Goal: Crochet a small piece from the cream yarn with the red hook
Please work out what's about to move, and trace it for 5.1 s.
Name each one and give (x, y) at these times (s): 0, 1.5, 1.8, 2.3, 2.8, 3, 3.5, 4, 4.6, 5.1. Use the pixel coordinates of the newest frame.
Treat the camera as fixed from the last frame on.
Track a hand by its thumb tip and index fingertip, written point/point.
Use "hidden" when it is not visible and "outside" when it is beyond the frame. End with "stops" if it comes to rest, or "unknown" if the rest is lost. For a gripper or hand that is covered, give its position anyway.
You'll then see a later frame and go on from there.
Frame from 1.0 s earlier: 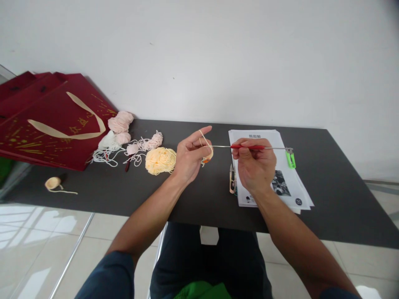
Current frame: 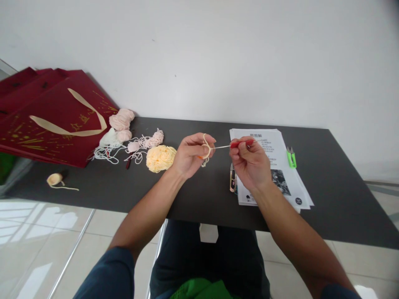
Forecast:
red crochet hook: (241, 144) (242, 147) (248, 148) (241, 156) (228, 160) (236, 153) (248, 155) (250, 143) (236, 144) (232, 159)
small cream crochet piece with orange marker: (206, 153) (213, 150) (212, 150) (210, 147) (211, 144) (213, 146) (211, 149) (212, 151) (212, 148) (213, 147)
left hand: (213, 150)/(214, 142) (218, 146)/(212, 128) (216, 145)/(209, 128) (213, 143)/(206, 130) (212, 140)/(208, 126) (215, 143)/(211, 126) (214, 146)/(212, 128) (217, 149)/(217, 136) (218, 145)/(215, 132) (216, 140)/(207, 125)
right hand: (238, 143)/(241, 142) (236, 145)/(240, 144) (240, 145)/(244, 145) (231, 154)/(234, 151) (221, 160)/(220, 154) (228, 153)/(230, 149) (235, 151)/(239, 151) (244, 143)/(248, 143) (233, 141)/(233, 141) (223, 156)/(224, 147)

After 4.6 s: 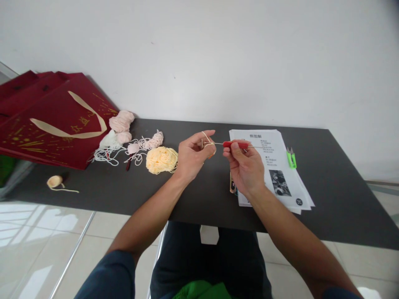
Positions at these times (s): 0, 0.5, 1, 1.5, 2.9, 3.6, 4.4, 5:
red crochet hook: (236, 145) (231, 160) (239, 145) (245, 147) (231, 145) (239, 145) (247, 149) (236, 160)
left hand: (218, 146)/(214, 133) (215, 141)/(206, 126) (217, 146)/(212, 129) (213, 148)/(211, 129) (220, 148)/(215, 132) (218, 147)/(213, 130) (215, 146)/(210, 131) (207, 144)/(205, 133)
right hand: (232, 142)/(233, 142) (222, 157)/(223, 149) (234, 145)/(238, 143) (237, 147)/(243, 145) (229, 144)/(231, 143) (234, 143)/(237, 143) (239, 146)/(244, 147) (228, 158)/(229, 156)

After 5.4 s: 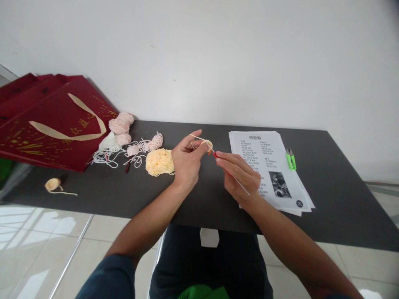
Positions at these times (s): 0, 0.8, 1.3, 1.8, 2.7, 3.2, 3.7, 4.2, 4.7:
red crochet hook: (227, 169) (242, 152) (245, 155) (248, 149) (235, 148) (231, 164) (236, 153) (245, 149) (249, 149)
small cream crochet piece with orange marker: (208, 146) (214, 153) (210, 154) (208, 158) (214, 154) (214, 153) (214, 153) (214, 154) (209, 156)
left hand: (210, 143)/(201, 131) (217, 149)/(212, 133) (209, 152)/(216, 147) (214, 155)/(216, 141) (219, 149)/(216, 137) (218, 146)/(212, 132) (218, 147)/(214, 133) (219, 151)/(214, 133) (214, 152)/(214, 134)
right hand: (219, 170)/(217, 162) (233, 151)/(236, 151) (234, 152)/(238, 152) (240, 148)/(246, 148) (231, 146)/(233, 146) (222, 162)/(221, 155) (228, 153)/(231, 148) (237, 148)/(243, 146) (241, 149)/(247, 148)

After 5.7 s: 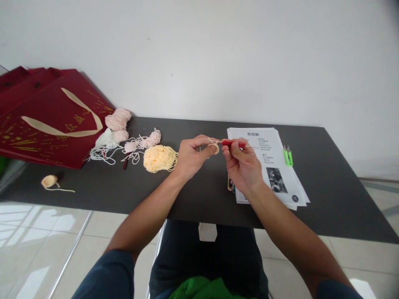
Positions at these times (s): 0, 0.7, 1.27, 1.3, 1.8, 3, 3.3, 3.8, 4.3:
red crochet hook: (234, 143) (232, 145) (239, 146) (240, 146) (245, 147) (226, 160) (232, 151) (237, 158) (246, 148)
left hand: (220, 149)/(220, 145) (219, 148)/(214, 131) (217, 147)/(211, 129) (217, 147)/(211, 129) (214, 146)/(209, 130) (210, 140)/(202, 127) (211, 142)/(206, 126) (211, 146)/(208, 130) (211, 150)/(214, 135)
right hand: (233, 142)/(233, 143) (229, 142)/(230, 143) (233, 144)/(239, 145) (234, 144)/(240, 145) (237, 145)/(243, 145) (219, 161)/(216, 154) (225, 151)/(227, 147) (228, 155)/(228, 155) (236, 146)/(242, 147)

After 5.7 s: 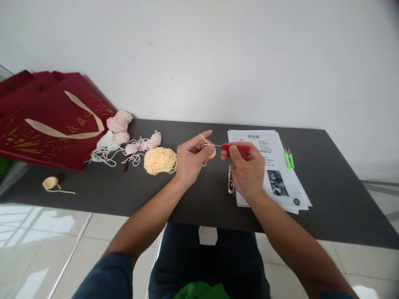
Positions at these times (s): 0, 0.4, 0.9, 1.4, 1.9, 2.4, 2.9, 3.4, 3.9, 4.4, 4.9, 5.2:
red crochet hook: (236, 148) (227, 162) (239, 148) (243, 151) (243, 151) (236, 146) (238, 143) (229, 135) (231, 144) (230, 145) (235, 146) (238, 145)
small cream crochet piece with orange marker: (211, 152) (208, 150) (210, 152) (204, 151) (202, 154) (210, 151) (217, 148) (211, 141) (210, 149) stops
left hand: (217, 146)/(210, 131) (211, 141)/(207, 129) (216, 149)/(213, 132) (211, 149)/(210, 132) (206, 152)/(213, 143) (216, 149)/(215, 143) (223, 145)/(223, 143) (217, 139)/(215, 137) (215, 145)/(210, 129) (216, 147)/(211, 130) (212, 146)/(207, 130) (213, 145)/(206, 130)
right hand: (230, 146)/(231, 145) (218, 162)/(220, 155) (232, 148)/(236, 146) (235, 149)/(240, 148) (235, 150)/(239, 150) (233, 144)/(233, 144) (236, 138)/(235, 140) (228, 131)/(228, 135) (224, 143)/(229, 141) (224, 145)/(229, 143) (232, 143)/(234, 144) (233, 143)/(236, 144)

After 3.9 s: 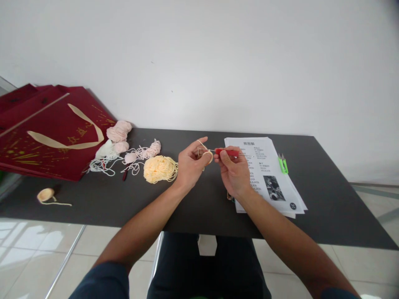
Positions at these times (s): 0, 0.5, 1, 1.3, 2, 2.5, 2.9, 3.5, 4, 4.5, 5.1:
red crochet hook: (227, 152) (227, 153) (231, 154) (234, 153) (237, 153) (235, 157) (226, 166) (223, 165) (234, 161) (237, 154) (229, 152)
left hand: (213, 153)/(207, 138) (213, 155)/(208, 139) (210, 154)/(204, 140) (210, 154)/(204, 140) (209, 153)/(203, 139) (208, 152)/(201, 141) (204, 150)/(196, 139) (208, 151)/(202, 137) (209, 155)/(204, 141) (208, 156)/(208, 143) (209, 152)/(208, 147)
right hand: (221, 151)/(225, 150) (221, 153)/(225, 152) (228, 152)/(230, 153) (229, 152)/(232, 152) (233, 151)/(235, 151) (228, 156)/(232, 155) (217, 165)/(218, 162) (215, 164)/(216, 160) (223, 160)/(226, 160) (230, 152)/(235, 152) (226, 149)/(227, 150)

